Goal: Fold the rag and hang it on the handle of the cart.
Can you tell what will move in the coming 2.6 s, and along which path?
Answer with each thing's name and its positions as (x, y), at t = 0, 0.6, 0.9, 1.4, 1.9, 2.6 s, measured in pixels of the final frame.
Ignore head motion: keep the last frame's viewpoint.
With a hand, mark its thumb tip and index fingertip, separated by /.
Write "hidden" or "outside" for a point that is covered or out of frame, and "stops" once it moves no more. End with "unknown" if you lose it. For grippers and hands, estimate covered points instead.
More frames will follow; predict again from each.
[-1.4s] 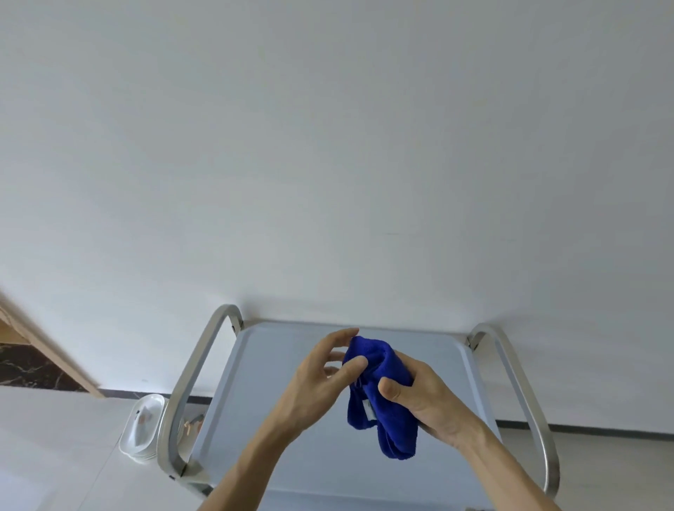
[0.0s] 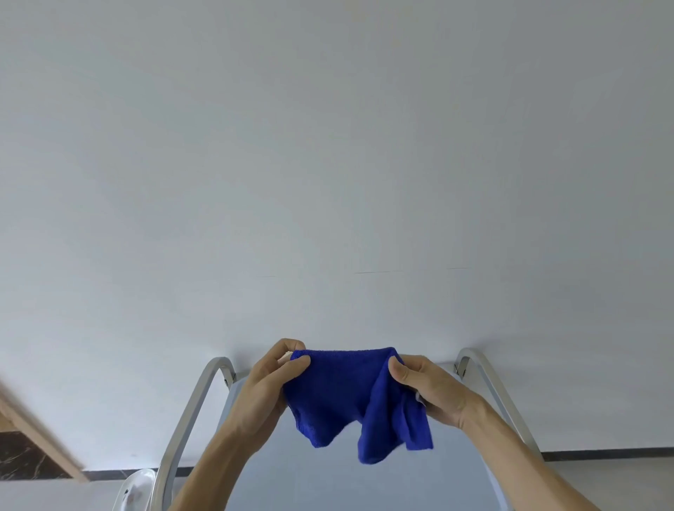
blue rag: (358, 396) (339, 408) (312, 386) (259, 432) (195, 445) (191, 406)
left hand: (314, 362)/(308, 363) (342, 316)/(344, 319) (299, 296)/(301, 295) (156, 409)/(159, 399) (117, 412)/(123, 411) (142, 385)/(148, 379)
right hand: (384, 354)/(375, 377) (350, 397)/(332, 394) (352, 424)/(341, 425) (334, 395)/(327, 405) (255, 400)/(256, 414) (234, 385)/(237, 382)

